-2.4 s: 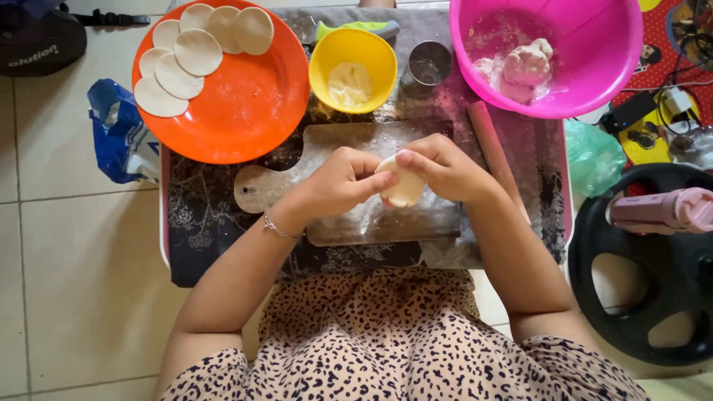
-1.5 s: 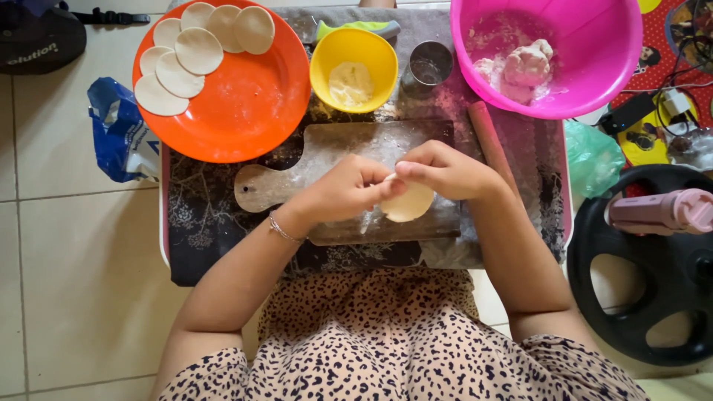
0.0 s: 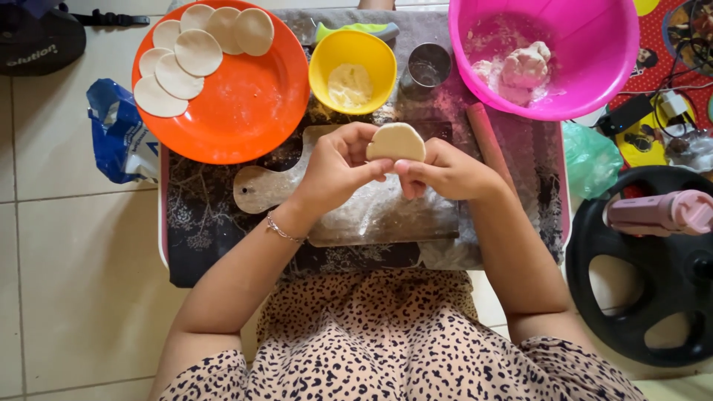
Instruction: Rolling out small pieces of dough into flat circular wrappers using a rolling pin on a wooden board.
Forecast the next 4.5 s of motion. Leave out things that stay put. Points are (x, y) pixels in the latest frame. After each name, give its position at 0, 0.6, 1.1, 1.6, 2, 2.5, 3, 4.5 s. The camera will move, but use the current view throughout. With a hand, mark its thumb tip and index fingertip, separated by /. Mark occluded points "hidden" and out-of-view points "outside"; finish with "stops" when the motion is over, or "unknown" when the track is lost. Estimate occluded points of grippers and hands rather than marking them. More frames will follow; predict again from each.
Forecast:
flat white dough disc: (397, 146) (390, 165) (401, 153) (395, 157) (391, 160) (381, 142) (372, 146) (400, 146)
left hand: (392, 164)/(388, 137) (389, 165)/(380, 140) (385, 151)/(384, 155) (390, 160)/(387, 159) (383, 147)/(384, 158) (348, 117)/(384, 165) (366, 124)/(379, 147) (377, 138)/(378, 125)
right hand: (400, 170)/(410, 199) (395, 172)/(405, 189) (404, 167)/(408, 180) (396, 164)/(403, 179) (393, 162)/(402, 175) (387, 144)/(390, 138) (395, 141)/(407, 128) (399, 132)/(399, 118)

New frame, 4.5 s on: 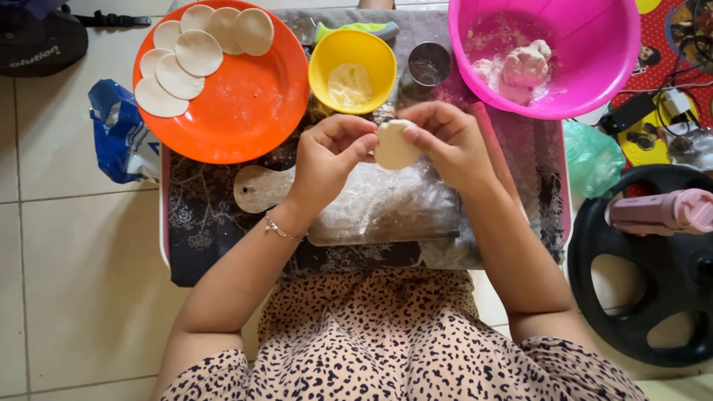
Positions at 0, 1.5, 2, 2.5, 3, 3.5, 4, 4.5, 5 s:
flat white dough disc: (397, 145) (387, 155) (381, 162) (377, 164) (395, 161) (393, 183) (394, 183) (386, 163) (392, 155)
left hand: (374, 138)/(374, 124) (380, 140)/(378, 128) (377, 145)/(367, 130) (378, 144)/(364, 131) (389, 162)/(384, 167) (395, 183)/(376, 196) (397, 194)/(383, 199) (388, 165)/(384, 164) (387, 169)/(380, 144)
right hand: (396, 131)/(396, 117) (391, 140)/(390, 131) (383, 147)/(383, 143) (382, 156)/(384, 156) (398, 135)/(396, 158) (394, 160)/(401, 181) (389, 163)/(408, 181) (389, 153)/(398, 172) (387, 148)/(395, 153)

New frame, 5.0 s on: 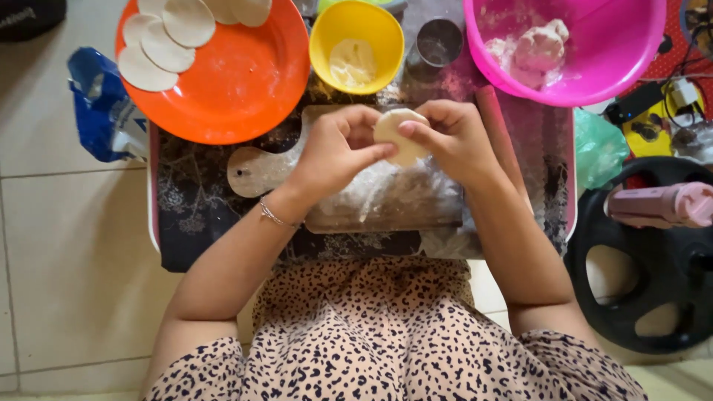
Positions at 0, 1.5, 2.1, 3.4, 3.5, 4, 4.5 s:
flat white dough disc: (402, 136) (354, 164) stops
wooden rolling pin: (504, 150) (505, 144) (367, 169) (350, 175) (352, 174) (351, 178) (349, 180)
left hand: (397, 151)/(391, 123) (341, 159)/(335, 148) (285, 149)/(290, 123) (329, 153)/(287, 108) (327, 147)/(285, 103) (325, 158)/(286, 112) (300, 150)/(285, 93)
right hand: (397, 129)/(405, 134) (506, 180)/(524, 170) (408, 175)/(405, 151) (376, 140)/(390, 100) (377, 135)/(391, 93) (374, 141)/(391, 102) (377, 151)/(394, 111)

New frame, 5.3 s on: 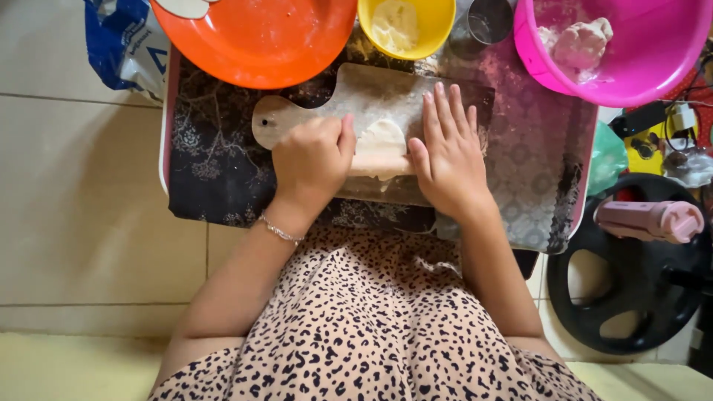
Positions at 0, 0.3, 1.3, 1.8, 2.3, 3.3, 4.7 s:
left hand: (349, 122)/(336, 147) (346, 99)/(334, 125) (340, 130)/(334, 150) (342, 131)/(338, 146) (340, 121)/(335, 134) (341, 178)/(347, 157) (357, 192)/(350, 154)
right hand: (411, 143)/(427, 95) (419, 117)/(430, 96) (429, 143)/(441, 166) (429, 138)/(439, 155) (424, 131)/(435, 134) (425, 178)/(423, 153) (400, 207)/(426, 159)

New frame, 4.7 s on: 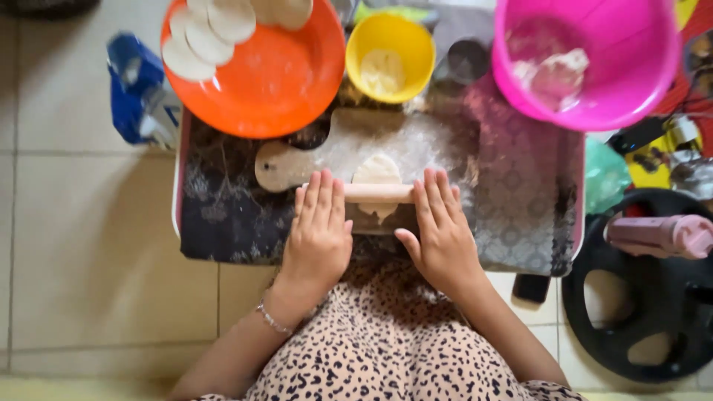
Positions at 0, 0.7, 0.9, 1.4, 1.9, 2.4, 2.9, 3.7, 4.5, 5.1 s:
flat white dough disc: (377, 185) (377, 185) (377, 185) (377, 185) (377, 185) (377, 185) (377, 185) (377, 185) (377, 185) (385, 172)
wooden rolling pin: (373, 194) (375, 184) (378, 164) (375, 166) (373, 182) (376, 152) (375, 175) (372, 190) (377, 150) (499, 147)
left hand: (350, 216)/(341, 180) (357, 207)/(342, 165) (368, 190)/(342, 131) (373, 207)/(340, 140) (366, 247)/(342, 180) (365, 174)/(342, 116) (368, 219)/(345, 163) (360, 250)/(342, 197) (366, 171)/(346, 116) (383, 159)/(386, 131)
right hand: (394, 227)/(416, 180) (388, 221)/(418, 160) (390, 188)/(424, 125) (382, 206)/(422, 137) (382, 247)/(416, 179) (383, 180)/(419, 113) (385, 229)/(420, 161) (384, 261)/(416, 192) (393, 177)/(416, 131) (505, 199)/(524, 187)

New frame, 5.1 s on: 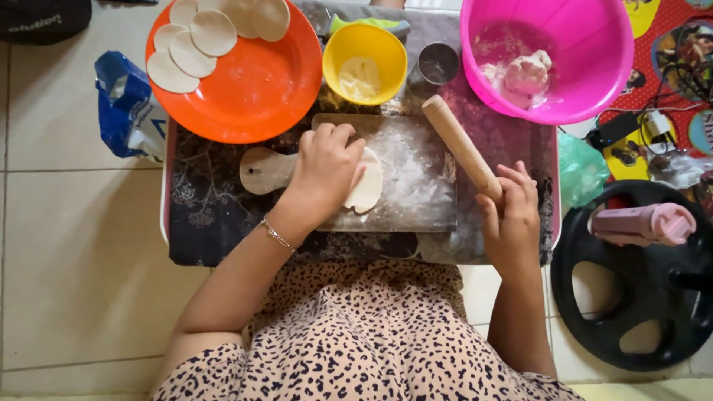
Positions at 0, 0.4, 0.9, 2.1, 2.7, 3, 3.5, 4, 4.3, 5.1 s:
flat white dough disc: (363, 180) (354, 128) (343, 171) stops
wooden rolling pin: (463, 150) (449, 146) (338, 165) (338, 185) (339, 170) (342, 185) (344, 184) (344, 191) stops
left hand: (361, 170)/(362, 144) (352, 144)/(347, 138) (318, 191)/(308, 151) (326, 226)/(308, 186) (318, 187)/(305, 155) (323, 213)/(310, 179) (325, 213)/(307, 175) (325, 228)/(309, 189) (324, 217)/(307, 178) (306, 171)/(285, 127)
right hand: (474, 197)/(491, 184) (464, 192)/(477, 179) (374, 174)/(374, 151) (373, 211)/(377, 169) (369, 186)/(375, 141) (370, 216)/(382, 170) (369, 220)/(384, 170) (369, 235)/(386, 183) (368, 225)/(385, 172) (379, 144)/(391, 124)

